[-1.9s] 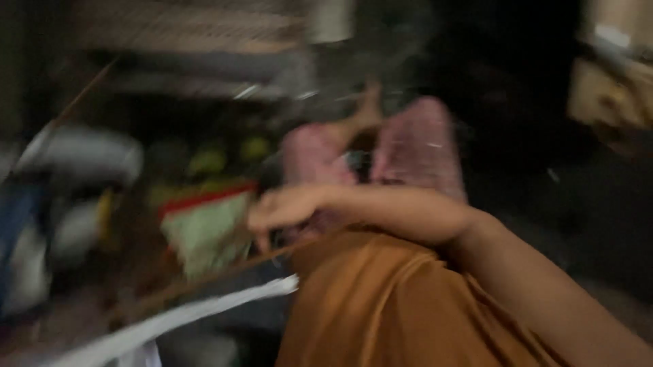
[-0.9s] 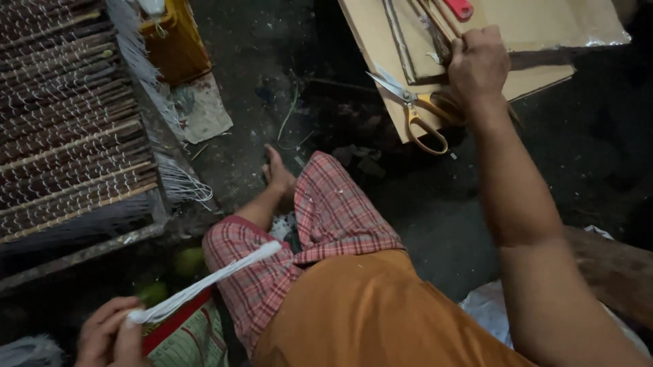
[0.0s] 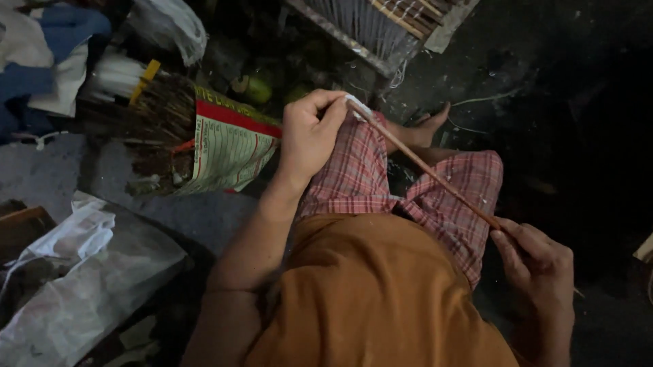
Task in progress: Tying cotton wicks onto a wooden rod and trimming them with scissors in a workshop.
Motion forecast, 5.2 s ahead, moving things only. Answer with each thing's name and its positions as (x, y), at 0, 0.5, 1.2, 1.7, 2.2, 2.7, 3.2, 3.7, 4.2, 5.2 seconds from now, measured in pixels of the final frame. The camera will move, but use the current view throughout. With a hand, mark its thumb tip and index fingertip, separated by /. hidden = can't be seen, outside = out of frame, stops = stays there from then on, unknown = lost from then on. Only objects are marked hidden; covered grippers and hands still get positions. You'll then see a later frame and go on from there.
reddish-brown wooden rod: (434, 175) (409, 166) (391, 159) (384, 162) (370, 130) (443, 139) (457, 116) (446, 99) (431, 96) (426, 98)
white cotton wick bundle: (357, 106) (327, 103) (310, 130) (304, 126) (378, 158) (395, 158) (428, 121) (445, 150) (436, 154) (438, 159)
light wooden rod loaded with white wicks: hidden hidden hidden hidden hidden outside (263, 74) (395, 136) (388, 139) (383, 138)
left hand: (343, 101)/(353, 100) (316, 99)/(318, 87) (303, 113)/(308, 105) (300, 116)/(290, 94) (355, 132)/(355, 115) outside (355, 115)/(351, 115) (374, 131)/(374, 116) (355, 109)/(355, 75) (353, 99)/(323, 59)
right hand: (495, 235)/(495, 220) (475, 223)/(475, 210) (442, 199)/(436, 194) (430, 201)/(423, 196) (412, 201)/(405, 190) (447, 224)/(440, 218) (438, 164)/(433, 157) (451, 201)/(445, 201) (454, 202)/(449, 206) (456, 208)/(448, 205)

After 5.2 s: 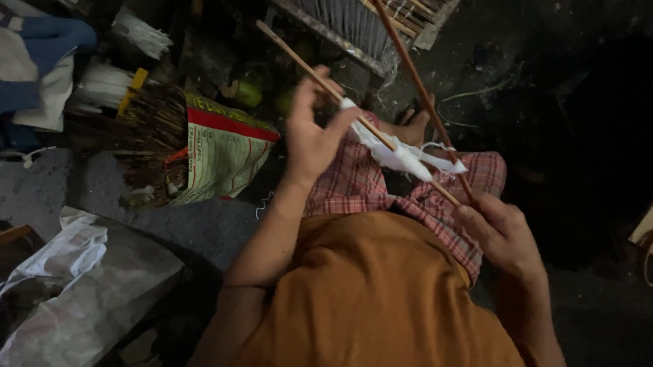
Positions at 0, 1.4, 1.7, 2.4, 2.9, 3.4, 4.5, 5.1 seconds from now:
reddish-brown wooden rod: (425, 102) (375, 165) (379, 163) (373, 161) (383, 157) (389, 97) (554, 137) (436, 108)
white cotton wick bundle: (441, 162) (405, 196) (409, 195) (413, 199) (408, 195) (400, 147) (487, 169) (455, 150)
light wooden rod loaded with white wicks: (393, 149) (381, 215) (384, 217) (395, 227) (391, 217) (358, 134) outside outside
left hand: (354, 108)/(322, 69) (282, 82)/(293, 92) (292, 88)/(293, 96) (295, 108)/(299, 104) (352, 136)/(355, 126) (351, 143)/(349, 147) outside (448, 155)/(457, 133)
right hand: (462, 210)/(453, 207) (442, 231)/(455, 254) (446, 232)/(453, 250) (453, 238)/(451, 253) (441, 224)/(457, 242) (408, 172)/(405, 171) (512, 206)/(505, 200) (473, 171)/(480, 160)

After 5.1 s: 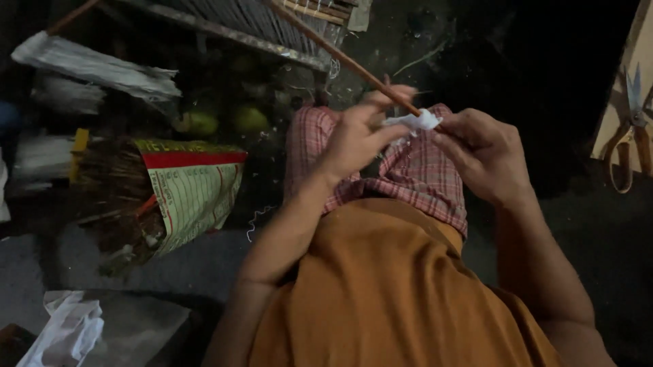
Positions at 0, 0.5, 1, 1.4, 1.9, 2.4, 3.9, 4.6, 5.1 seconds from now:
reddish-brown wooden rod: (383, 88) (400, 94) (521, 55) (453, 80) (499, 86) (548, 75) (386, 243) (397, 215) (386, 226)
white cotton wick bundle: (413, 122) (404, 128) (476, 101) (468, 119) (455, 121) (566, 105) (389, 152) (430, 168) (428, 180)
yellow-handled scissors: (635, 122) (635, 122) (635, 122) (635, 122) (635, 122) (635, 122) (635, 122) (635, 122) (624, 133)
left hand: (408, 129)/(409, 105) (373, 146)/(373, 150) (350, 160)/(357, 157) (450, 116)/(456, 104) (408, 139)/(407, 131) (487, 122)/(489, 75) (392, 84)/(397, 90) (481, 127)/(469, 130) (479, 153)/(467, 161)
right hand: (435, 137)/(439, 126) (448, 120)/(445, 116) (549, 90)/(544, 84) (503, 110)/(495, 105) (535, 110)/(527, 105) (591, 110)/(583, 99) (425, 231)/(447, 234) (552, 163)/(550, 165) (608, 161)/(646, 140)

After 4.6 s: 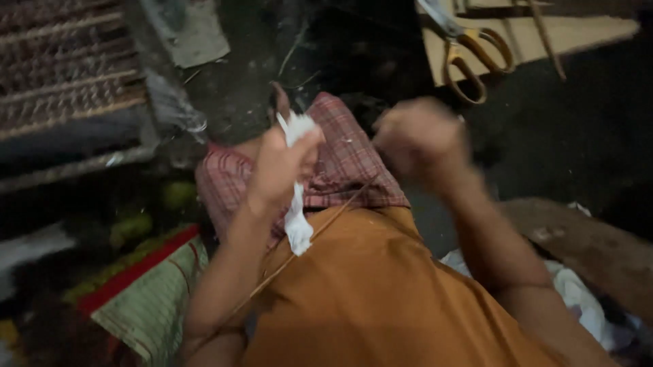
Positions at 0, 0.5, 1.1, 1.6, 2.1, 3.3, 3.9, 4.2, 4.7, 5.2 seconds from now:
reddish-brown wooden rod: (291, 257) (280, 279) (277, 288) (278, 289) (276, 290) stops
white cotton wick bundle: (297, 194) (296, 210) (294, 223) (291, 228) (293, 228) (289, 221) (291, 223) (289, 222) stops
yellow-handled scissors: (461, 39) (456, 45) (362, 173) (354, 171) (351, 173) (350, 171) (344, 173) (341, 169) stops
left hand: (317, 130)/(308, 140) (324, 159)/(318, 174) (327, 168)/(327, 184) (323, 174)/(325, 192) (325, 180)/(321, 192) (300, 161)/(306, 169) (298, 168)/(298, 183) (297, 160)/(296, 184) stops
right hand: (386, 133)/(386, 136) (460, 77)/(475, 43) (370, 226)/(349, 155) (367, 224)/(343, 155) (365, 223)/(340, 152) (359, 225)/(337, 150) (351, 228)/(333, 150) (351, 227)/(334, 158) (350, 224)/(334, 158) (345, 227)/(328, 163)

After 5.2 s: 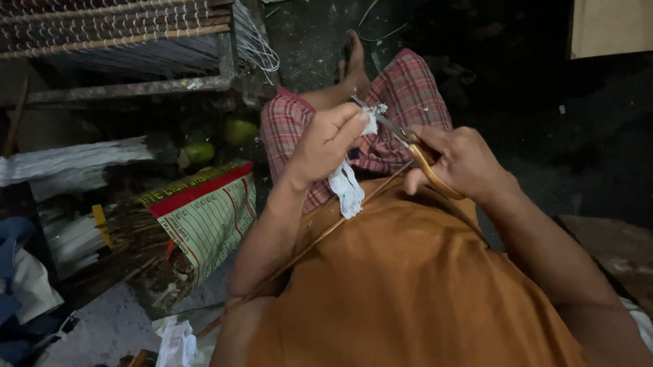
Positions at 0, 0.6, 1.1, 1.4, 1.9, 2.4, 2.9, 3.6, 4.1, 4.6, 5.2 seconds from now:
left hand: (367, 119)/(365, 142) (369, 119)/(367, 137) (368, 112)/(374, 125) (373, 114)/(374, 130) (374, 122)/(369, 137) (372, 123)/(377, 131) (375, 125)/(378, 133) (375, 118)/(377, 128) (369, 111)/(371, 121) (381, 123)/(380, 135) (379, 125)/(380, 137)

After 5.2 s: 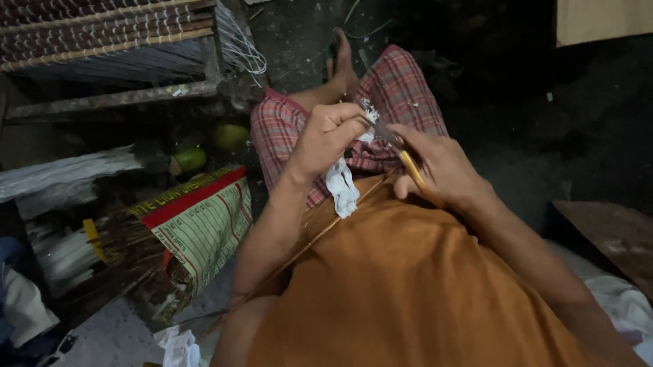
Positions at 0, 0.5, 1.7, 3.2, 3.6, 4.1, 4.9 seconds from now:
reddish-brown wooden rod: (311, 243) (313, 242) (327, 235) (172, 108) (188, 88) (200, 143) (265, 117)
white cotton wick bundle: (340, 178) (343, 179) (348, 198) (195, 97) (194, 87) (205, 128) (304, 115)
yellow-handled scissors: (398, 145) (401, 140) (564, 26) stops
left hand: (368, 124)/(370, 136) (371, 125)/(369, 140) (389, 146)/(378, 163) (185, 120)/(201, 129) (151, 155)/(142, 143) (206, 149)/(211, 128) (294, 112)/(259, 133)
right hand: (394, 201)/(387, 129) (388, 194)/(392, 132) (383, 188)/(382, 176) (312, 111)/(303, 103) (366, 104)/(363, 96) (353, 70)/(352, 53) (319, 95)/(311, 94)

